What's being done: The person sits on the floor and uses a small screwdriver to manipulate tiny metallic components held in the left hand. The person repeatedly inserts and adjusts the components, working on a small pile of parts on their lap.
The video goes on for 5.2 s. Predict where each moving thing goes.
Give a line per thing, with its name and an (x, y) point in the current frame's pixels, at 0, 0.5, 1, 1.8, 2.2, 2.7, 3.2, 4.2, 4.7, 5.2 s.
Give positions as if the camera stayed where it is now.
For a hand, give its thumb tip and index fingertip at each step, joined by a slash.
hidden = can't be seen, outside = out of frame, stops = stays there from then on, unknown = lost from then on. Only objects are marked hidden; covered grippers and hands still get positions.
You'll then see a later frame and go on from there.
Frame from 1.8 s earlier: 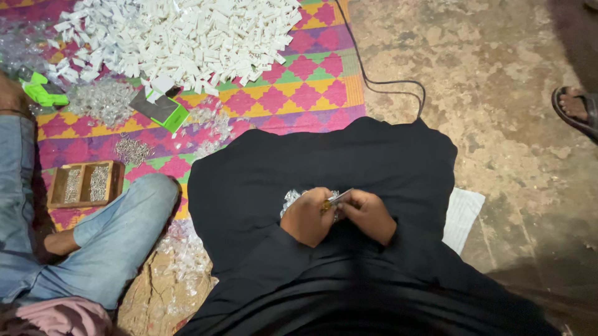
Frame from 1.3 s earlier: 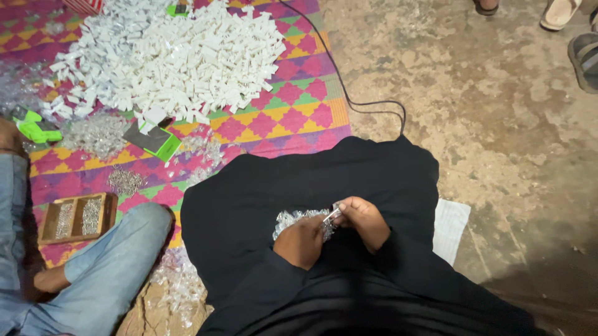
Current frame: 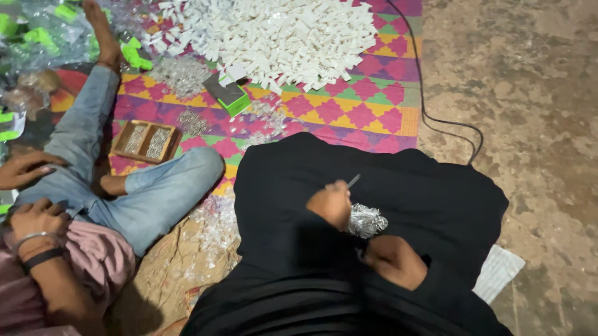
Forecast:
small yellow-handled screwdriver: (347, 187) (374, 212) (379, 215) (372, 213) (368, 209) (369, 216) (369, 221) (250, 186) (325, 185) (373, 219)
left hand: (351, 197)/(345, 196) (377, 222)/(373, 217) (379, 223)/(373, 218) (379, 226)/(374, 217) (374, 218)/(370, 213) (373, 223)/(365, 223) (368, 227)/(366, 224) (251, 196)/(244, 189) (322, 190)/(318, 188) (368, 222)/(362, 221)
right hand: (376, 260)/(375, 263) (383, 228)/(380, 228) (385, 224)/(378, 225) (402, 210)/(399, 204) (380, 218)/(377, 215) (380, 222)/(376, 221) (378, 228)/(374, 226) (437, 316)/(422, 321) outside outside

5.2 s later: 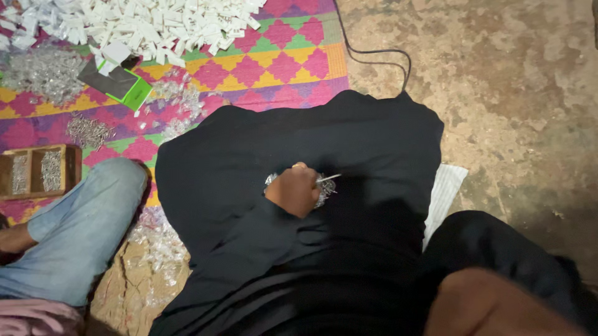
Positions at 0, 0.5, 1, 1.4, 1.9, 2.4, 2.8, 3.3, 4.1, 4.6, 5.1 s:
small yellow-handled screwdriver: (322, 180) (296, 171) (296, 175) (294, 168) outside (317, 166) (310, 167) (312, 172) (314, 168) (317, 172) (304, 164)
left hand: (318, 185)/(312, 185) (310, 175)/(311, 174) (302, 178)/(296, 173) (304, 169)/(298, 166) outside (321, 175)/(316, 169) (315, 175)/(315, 174) (316, 176)/(312, 174) (316, 175)/(311, 176) (312, 178)/(316, 173) (317, 176)/(315, 176)
right hand: (436, 306)/(425, 331) (324, 175)/(319, 166) (320, 174)/(316, 175) (330, 167)/(322, 169) (330, 165)/(325, 167) (328, 169)/(324, 161) (328, 167)/(325, 157) (325, 173)/(323, 172) (327, 172)/(321, 172) (340, 152)/(334, 151) (321, 169)/(318, 166)

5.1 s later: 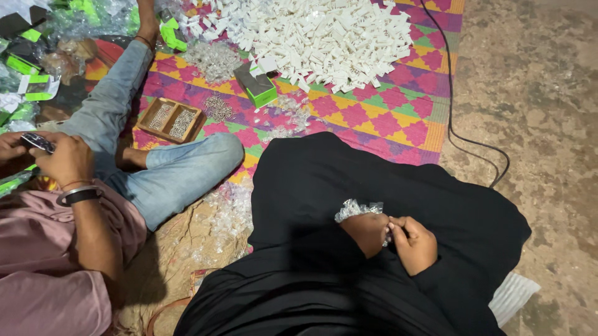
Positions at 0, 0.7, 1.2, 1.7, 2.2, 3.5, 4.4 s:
small yellow-handled screwdriver: (382, 212) (370, 198) (378, 224) (378, 226) (379, 228) hidden (375, 212)
left hand: (390, 227)/(388, 226) (367, 206)/(363, 204) (384, 230)/(381, 225) (376, 231)/(372, 230) (376, 233)/(374, 231) (373, 224)/(373, 219) (375, 214)/(371, 214)
right hand: (394, 224)/(392, 220) (381, 255)/(379, 254) (384, 241)/(382, 241) (385, 248)/(383, 249) (388, 241)/(389, 242) (390, 245)/(391, 241) (396, 237)/(398, 227)

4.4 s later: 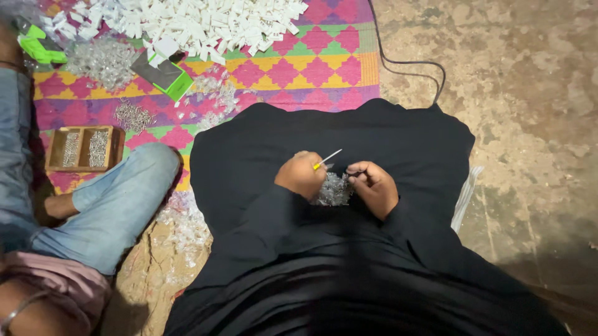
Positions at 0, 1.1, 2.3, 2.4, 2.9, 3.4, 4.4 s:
small yellow-handled screwdriver: (322, 162) (345, 177) (307, 158) (326, 163) (332, 174) stops
left hand: (323, 165)/(320, 166) (338, 180)/(344, 178) (314, 161)/(309, 152) (333, 179)/(325, 164) (335, 181)/(331, 177) (332, 182)/(327, 182) (334, 182)/(334, 177)
right hand: (350, 179)/(349, 169) (362, 163)/(351, 163) (340, 202)/(343, 203) (341, 192)/(342, 194) (344, 185)/(340, 184) (344, 187)/(342, 187) (347, 181)/(345, 180)

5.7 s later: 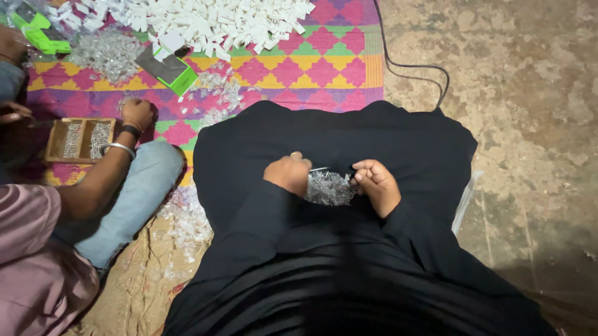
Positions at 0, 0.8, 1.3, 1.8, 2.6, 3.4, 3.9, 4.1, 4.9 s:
small yellow-handled screwdriver: (313, 170) (342, 178) (334, 153) (337, 163) (339, 168) (343, 164) (342, 162) (340, 158) (336, 166)
left hand: (304, 170)/(305, 170) (347, 186)/(342, 181) (339, 162)/(340, 163) (345, 167)/(342, 169) (343, 169)/(338, 159) (337, 171)/(338, 169) (339, 165)/(335, 162) (336, 163)/(334, 157) (337, 174)/(336, 174)
right hand: (358, 176)/(354, 168) (354, 180)/(352, 184) (352, 162)/(348, 163) (352, 166)/(350, 165) (353, 164)/(347, 165) (349, 163)/(344, 157) (348, 163)/(347, 169) (345, 168)/(350, 174) (346, 187)/(347, 187)

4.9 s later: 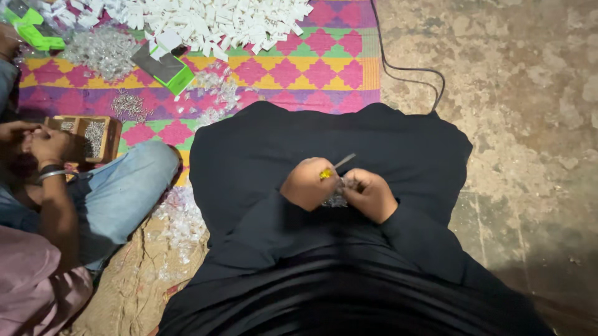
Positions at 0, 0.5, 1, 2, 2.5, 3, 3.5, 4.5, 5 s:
small yellow-handled screwdriver: (333, 169) (336, 174) (319, 174) (190, 163) (309, 171) (322, 174) (328, 174) (335, 179) (340, 174)
left hand: (334, 177)/(333, 176) (334, 177)/(329, 176) (320, 181)/(316, 180) (187, 171)/(181, 169) (298, 171)/(298, 171) (325, 180)/(324, 178) (333, 184)/(331, 182) (334, 185)/(337, 180) (336, 179)/(332, 174)
right hand: (342, 190)/(344, 190) (345, 184)/(345, 190) (344, 193)/(346, 193) (335, 224)/(319, 216) (334, 237)/(313, 226) (338, 195)/(334, 179) (344, 187)/(340, 184) (353, 166)/(348, 164) (345, 171)/(343, 160)

